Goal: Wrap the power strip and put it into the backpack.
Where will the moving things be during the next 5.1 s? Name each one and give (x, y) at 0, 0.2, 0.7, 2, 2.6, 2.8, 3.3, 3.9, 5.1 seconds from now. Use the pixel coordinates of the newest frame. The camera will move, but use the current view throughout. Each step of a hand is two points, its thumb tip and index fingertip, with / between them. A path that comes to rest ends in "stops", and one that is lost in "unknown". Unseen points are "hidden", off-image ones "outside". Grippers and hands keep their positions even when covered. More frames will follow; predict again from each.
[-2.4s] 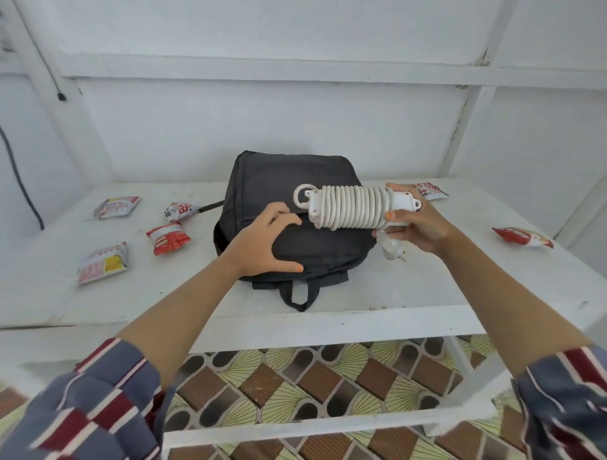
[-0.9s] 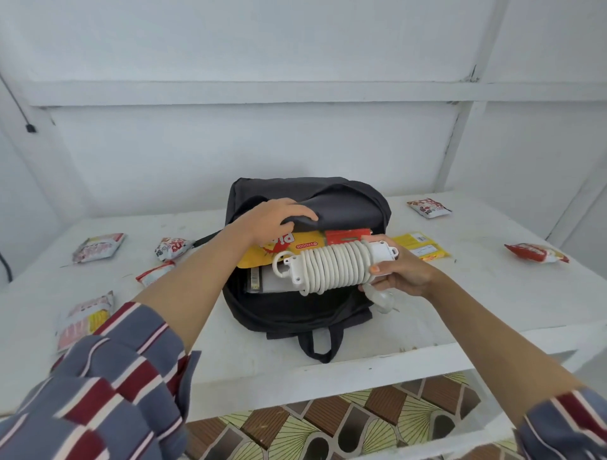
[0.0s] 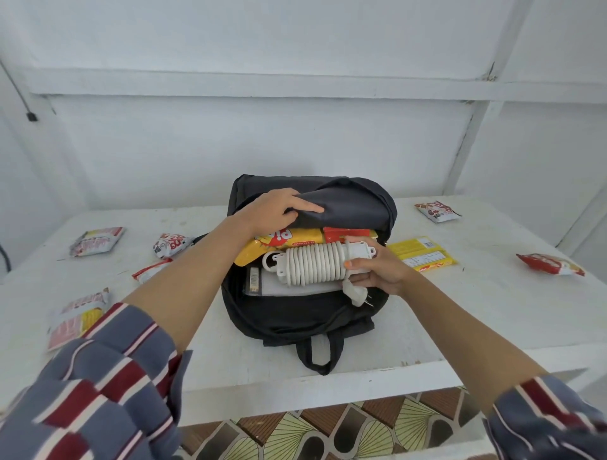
left hand: (295, 209)/(323, 207) (296, 214)/(320, 207) (299, 231)/(319, 209) (303, 231)/(318, 211) (318, 280)/(317, 248) (314, 280)/(314, 252) (316, 276)/(315, 248) (321, 275)/(314, 250) (323, 275)/(323, 240)
right hand: (341, 268)/(341, 242) (341, 268)/(342, 243) (341, 265)/(344, 242) (347, 267)/(355, 248) (351, 261)/(377, 242) (350, 261)/(378, 246) (352, 257)/(381, 239) (363, 293)/(367, 236) (352, 264)/(346, 246)

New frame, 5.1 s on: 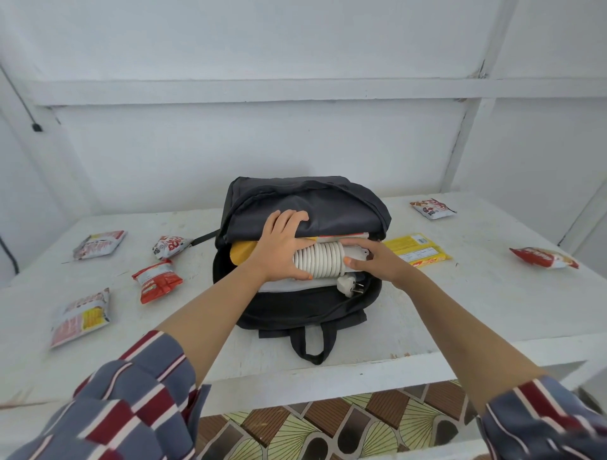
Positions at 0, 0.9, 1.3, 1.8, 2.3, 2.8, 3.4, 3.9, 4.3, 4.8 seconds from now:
left hand: (315, 272)/(315, 237) (323, 265)/(318, 235) (321, 268)/(319, 237) (325, 256)/(315, 248) (312, 277)/(313, 247) (322, 273)/(341, 235) (322, 273)/(346, 236) (324, 273)/(344, 239) stops
right hand: (343, 260)/(337, 243) (338, 273)/(342, 244) (339, 273)/(341, 243) (348, 270)/(349, 240) (333, 286)/(346, 238) (334, 284)/(344, 238) (328, 283)/(349, 239) (329, 293)/(344, 277) (331, 296)/(334, 281) (323, 302)/(325, 287)

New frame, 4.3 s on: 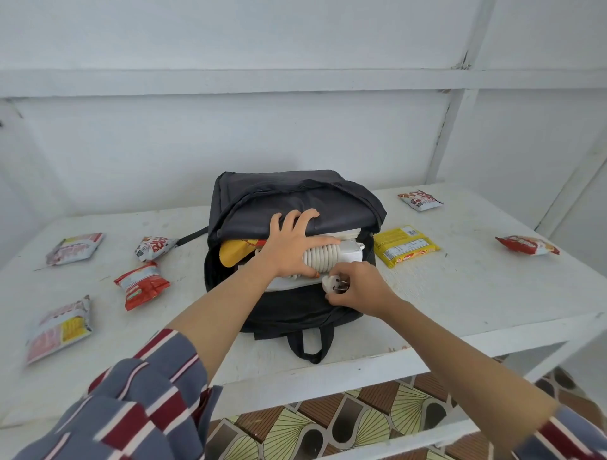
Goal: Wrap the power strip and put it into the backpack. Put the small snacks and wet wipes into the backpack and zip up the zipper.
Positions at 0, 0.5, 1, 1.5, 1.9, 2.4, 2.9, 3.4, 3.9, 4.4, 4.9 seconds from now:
left hand: (319, 268)/(336, 234) (319, 270)/(338, 236) (322, 267)/(336, 232) (318, 253)/(337, 234) (314, 236)/(328, 228) (314, 250)/(324, 237) (250, 191)/(230, 165) (267, 294)/(256, 278) (260, 292)/(234, 307) (210, 259)/(209, 253) (83, 310)/(74, 290)
right hand: (326, 293)/(328, 277) (318, 299)/(319, 284) (329, 288)/(327, 280) (320, 291)/(324, 281) (332, 279)/(324, 274) (350, 261)/(351, 241) (370, 248)/(364, 244) (383, 268)/(379, 271) (356, 272)/(364, 257) (317, 220)/(315, 205) (139, 279)/(137, 253)

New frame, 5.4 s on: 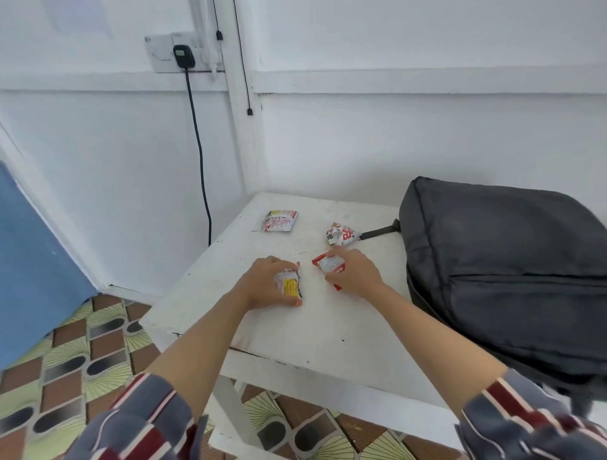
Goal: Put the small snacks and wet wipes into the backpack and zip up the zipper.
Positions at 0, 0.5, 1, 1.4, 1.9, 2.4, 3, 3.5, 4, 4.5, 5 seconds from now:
red snack packet: (330, 267) (449, 213) (592, 229) (588, 237) (587, 265) outside (593, 292) (548, 265) (548, 256) hidden hidden
white, pink and yellow snack packet: (287, 283) (398, 221) (571, 233) (606, 235) outside outside outside outside outside outside (589, 221)
left hand: (301, 303)/(299, 268) (407, 246)/(402, 206) (545, 261)/(540, 223) (529, 249)/(523, 238) (516, 284)/(532, 265) (504, 261)/(525, 268) (503, 244)/(531, 250) (514, 233)/(542, 237) (513, 231)/(543, 234) (513, 230)/(543, 231) (509, 241)/(542, 243)
right hand: (328, 273)/(327, 252) (450, 218)/(445, 192) (599, 242)/(596, 205) (596, 251)/(594, 211) (599, 280)/(600, 242) outside (606, 300)/(606, 275) (563, 276)/(568, 254) (575, 255)/(531, 258) (539, 249)/(515, 253) (558, 219)/(547, 200)

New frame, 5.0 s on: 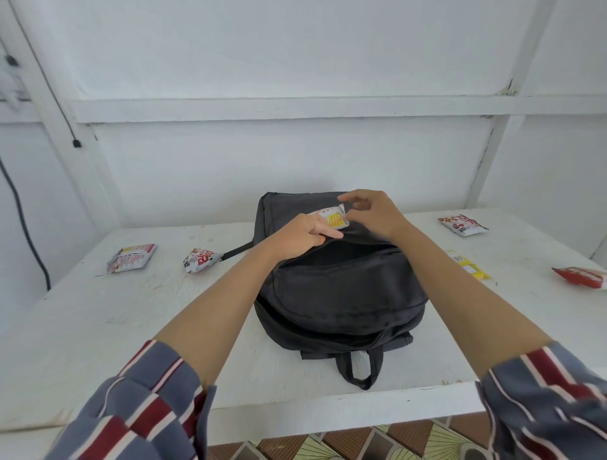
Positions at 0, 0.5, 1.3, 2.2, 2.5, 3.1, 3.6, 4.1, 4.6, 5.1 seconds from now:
white, pink and yellow snack packet: (330, 217) (325, 220) (377, 244) (341, 245) (340, 242) hidden hidden hidden hidden hidden
crumpled white snack packet with red lettering: (201, 260) (201, 260) (201, 260) (201, 260) (201, 260) (201, 260) (201, 260) (197, 258) (198, 256) (271, 197)
white snack packet with red edge: (131, 258) (131, 258) (131, 258) (131, 258) (131, 258) (131, 258) (131, 258) (132, 254) (144, 249) (236, 189)
left hand: (319, 239)/(341, 236) (316, 236)/(312, 213) (325, 260)/(344, 249) (321, 227)/(338, 216) (321, 227)/(339, 217) (320, 239)/(342, 235) (195, 255)/(198, 241) (142, 260)/(140, 244) (147, 258)/(147, 247) (239, 204)/(243, 185)
right hand: (346, 215)/(337, 201) (324, 239)/(319, 207) (388, 246)/(379, 233) (338, 254)/(337, 232) (336, 256)/(337, 264) (341, 258)/(331, 260) (227, 246)/(221, 222) (183, 272)/(186, 246) (189, 265)/(187, 248) (262, 209)/(258, 189)

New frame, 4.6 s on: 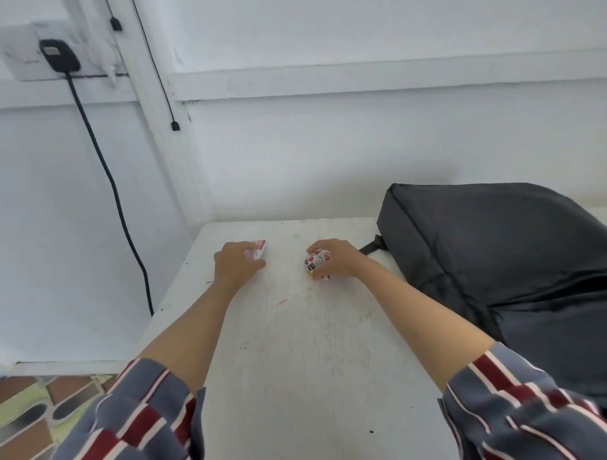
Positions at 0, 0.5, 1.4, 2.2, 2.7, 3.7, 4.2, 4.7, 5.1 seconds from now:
black backpack: (512, 280) (512, 280) (512, 280) (512, 280) (511, 291) (516, 294) (513, 294) (516, 296) (525, 297)
crumpled white snack packet with red lettering: (318, 262) (451, 198) outside outside outside (602, 299) (573, 274) hidden hidden
white snack packet with red edge: (255, 250) (400, 186) outside outside outside outside outside outside (595, 225)
left hand: (261, 262)/(258, 248) (402, 206)/(403, 180) (602, 248)/(604, 218) (569, 298)/(584, 279) (534, 269)/(558, 263) (541, 256)/(564, 241) (539, 256)/(560, 242) (542, 255)/(565, 242) (556, 263)/(599, 258)
right hand: (314, 275)/(306, 252) (444, 215)/(429, 185) outside outside outside outside/(598, 313) (605, 315)/(567, 284) (568, 308)/(526, 280) outside

